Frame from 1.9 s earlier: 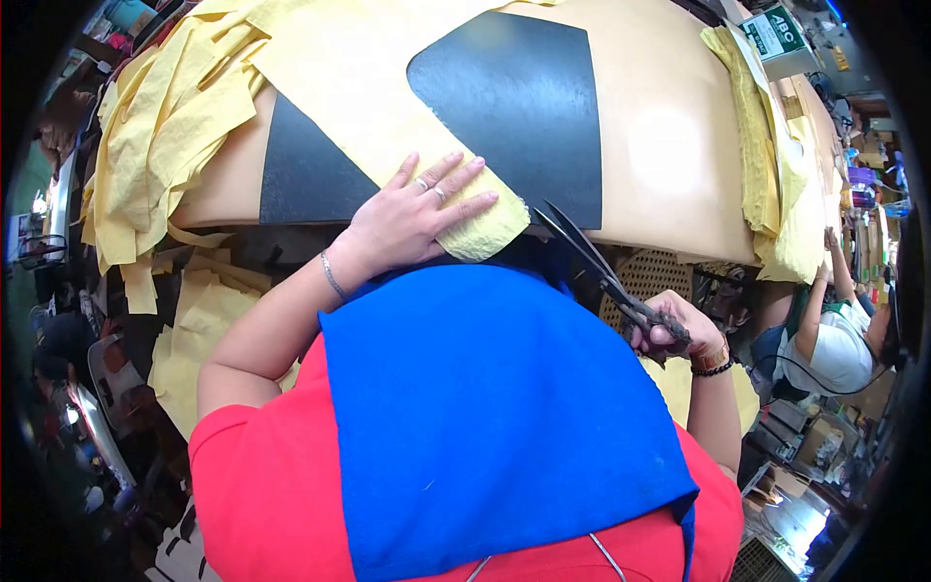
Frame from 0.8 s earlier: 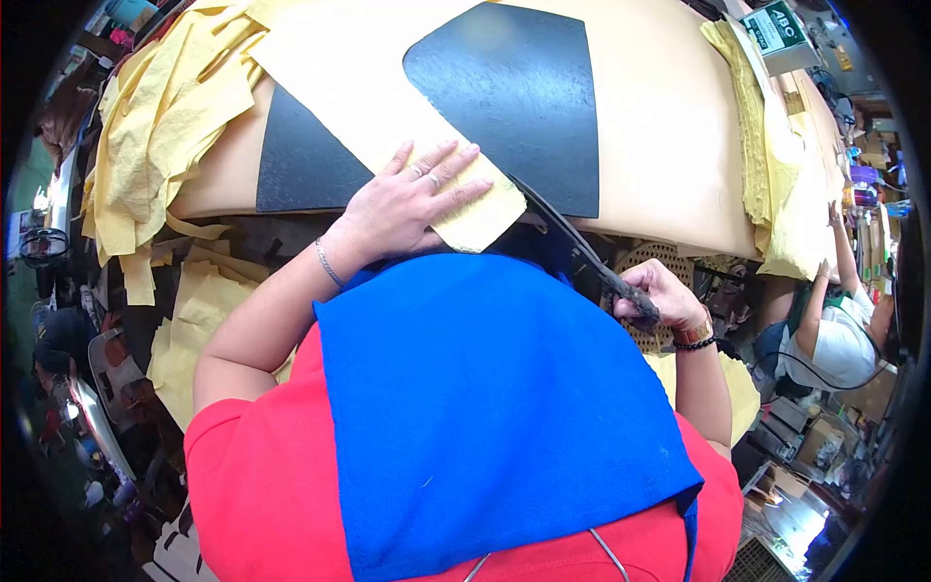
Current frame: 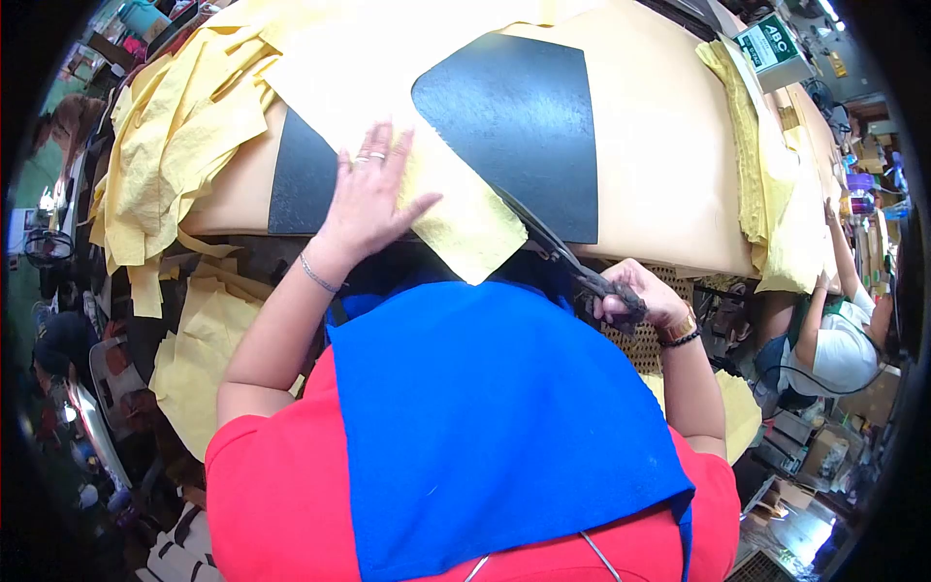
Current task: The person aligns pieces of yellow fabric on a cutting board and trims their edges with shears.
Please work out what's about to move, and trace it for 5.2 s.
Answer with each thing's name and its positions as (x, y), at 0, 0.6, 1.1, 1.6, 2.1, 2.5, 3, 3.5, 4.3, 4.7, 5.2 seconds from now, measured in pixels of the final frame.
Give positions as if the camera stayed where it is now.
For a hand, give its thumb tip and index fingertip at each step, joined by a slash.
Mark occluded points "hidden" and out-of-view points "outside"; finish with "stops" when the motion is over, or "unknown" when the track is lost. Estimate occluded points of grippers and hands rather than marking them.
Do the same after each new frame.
large black shears: (573, 263) (557, 255) (554, 251) (565, 253) (568, 252) (563, 250) (554, 244) (547, 239) stops
right hand: (602, 308)/(605, 314) (586, 300)/(590, 300) (578, 300)/(583, 300) (596, 298)/(596, 301) (599, 293)/(597, 296) (590, 294)/(599, 297) (578, 291)/(592, 294) (572, 288)/(586, 292) (575, 287)/(581, 291) (567, 283)/(577, 290) (571, 290)/(586, 294)

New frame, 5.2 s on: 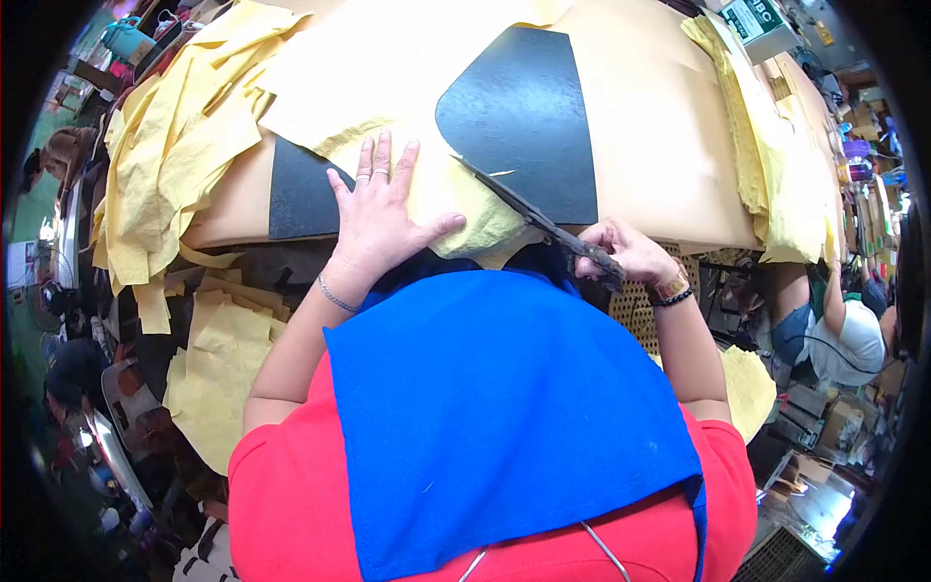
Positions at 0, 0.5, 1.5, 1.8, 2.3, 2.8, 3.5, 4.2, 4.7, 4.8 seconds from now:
yellow fabric piece: hidden hidden (383, 66) (390, 66) (395, 72) (400, 78) (397, 77) (402, 83) stops
right hand: (576, 272)/(591, 274) (573, 275)/(596, 273) (568, 266)/(584, 273) (571, 273)/(584, 279) (567, 274)/(582, 283) (561, 280)/(564, 289) (558, 273)/(559, 284) (557, 268)/(559, 278) stops

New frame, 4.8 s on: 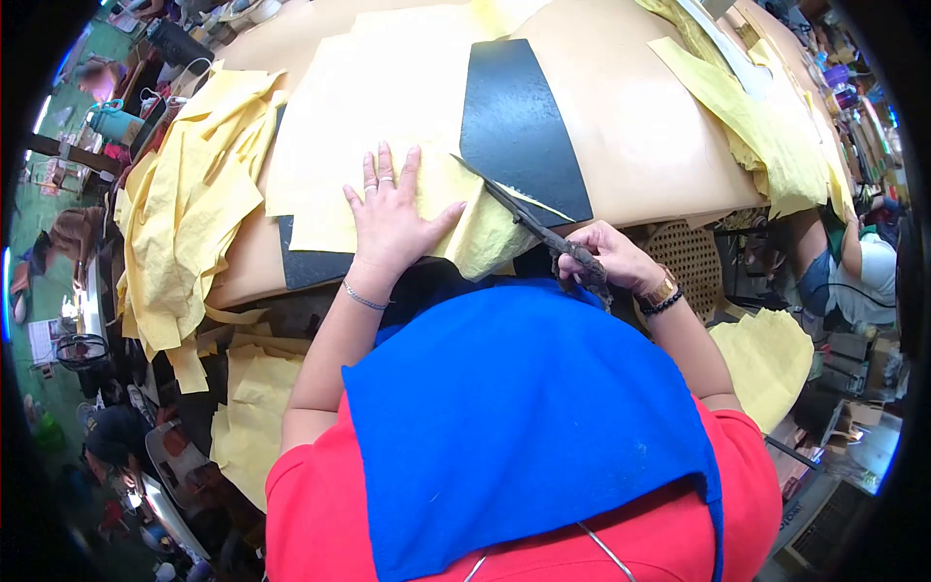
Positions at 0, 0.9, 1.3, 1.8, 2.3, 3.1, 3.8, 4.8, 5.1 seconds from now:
large black shears: (537, 230) (536, 220) (536, 217) (539, 213) (549, 214) (551, 208) (558, 205) stops
yellow fabric piece: (378, 130) (382, 140) (383, 144) (383, 148) hidden hidden (406, 154) (415, 163) (418, 166)
right hand: (560, 266)/(562, 273) (566, 251)/(568, 273) (562, 253)/(565, 272) (563, 251)/(564, 271) (566, 246)/(567, 265) (567, 241)/(567, 263) (569, 229)/(566, 252) stops

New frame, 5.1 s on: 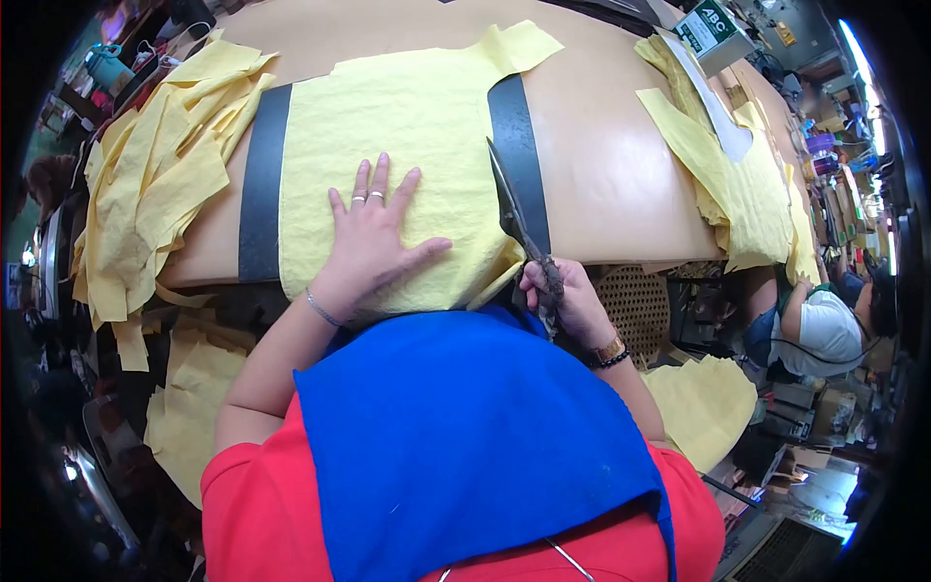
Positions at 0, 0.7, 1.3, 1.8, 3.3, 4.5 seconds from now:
yellow fabric piece: (390, 178) (391, 178) (392, 182) (393, 186) hidden (440, 198)
left hand: (445, 246)/(411, 170) (426, 216)/(403, 145) unknown

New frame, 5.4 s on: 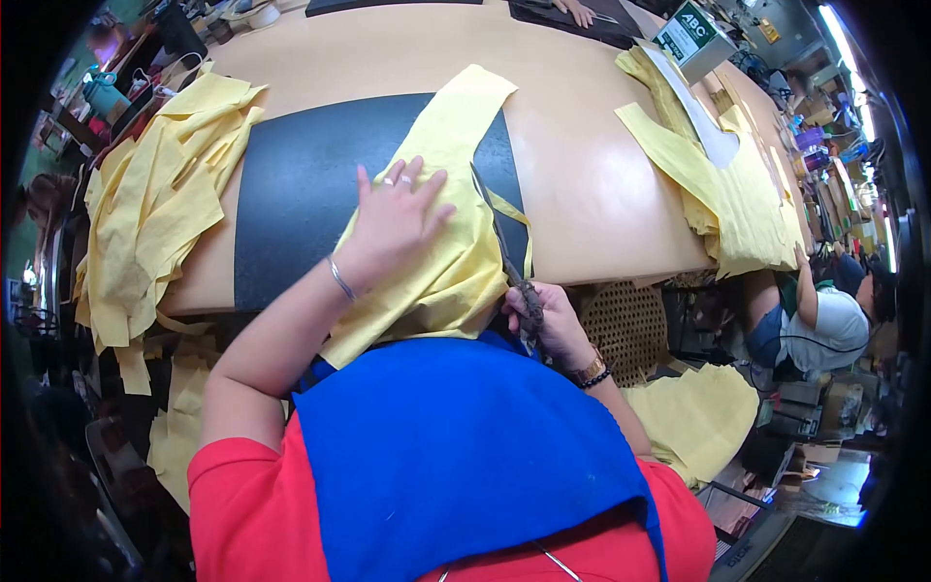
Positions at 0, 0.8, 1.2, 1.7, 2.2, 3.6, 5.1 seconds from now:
large black shears: hidden (514, 268) (515, 269) (511, 261) (524, 261) (648, 205) (648, 208)
yellow fabric piece: (429, 255) (433, 259) (441, 269) (444, 276) (339, 281) (182, 155) (163, 197)
left hand: (454, 221)/(432, 173) (450, 212)/(436, 156) (458, 225)/(440, 167) (464, 235)/(444, 178) (344, 266)/(373, 206) (204, 200)/(176, 182) unknown

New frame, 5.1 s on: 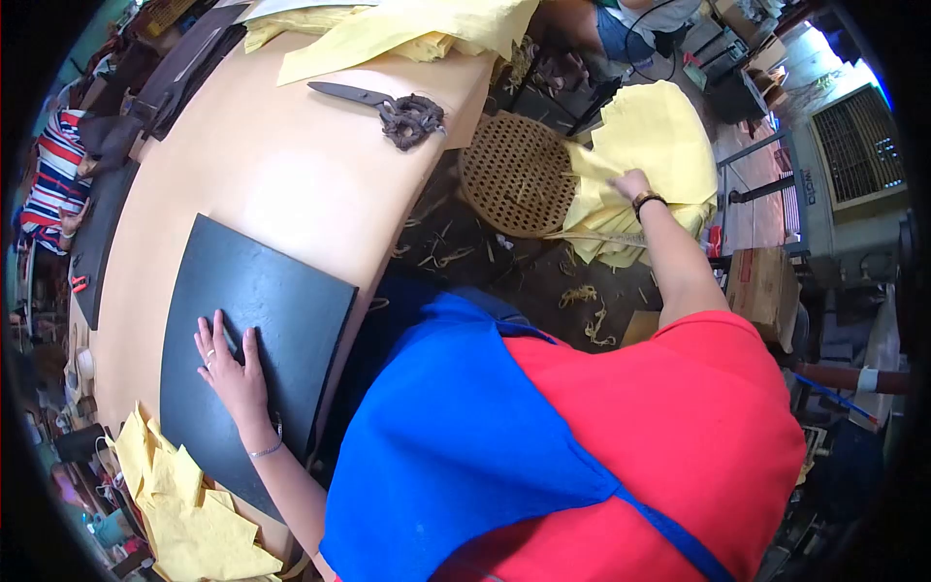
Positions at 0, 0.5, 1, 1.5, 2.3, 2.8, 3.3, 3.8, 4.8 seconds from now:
large black shears: (384, 105) (384, 105) (384, 105) (384, 105) (380, 103) (385, 111) (355, 305) (359, 315) (348, 336)
yellow fabric piece: (611, 186) (535, 42) (201, 362) (209, 365) (207, 367) (209, 382) (202, 349) (206, 361) hidden
right hand: (610, 176)/(620, 172) outside (314, 365)/(293, 359) (345, 146)/(341, 136) (406, 124)/(408, 107) (388, 129)/(400, 136) (382, 298)/(404, 330) (392, 311)/(409, 345) (365, 362)/(376, 362)

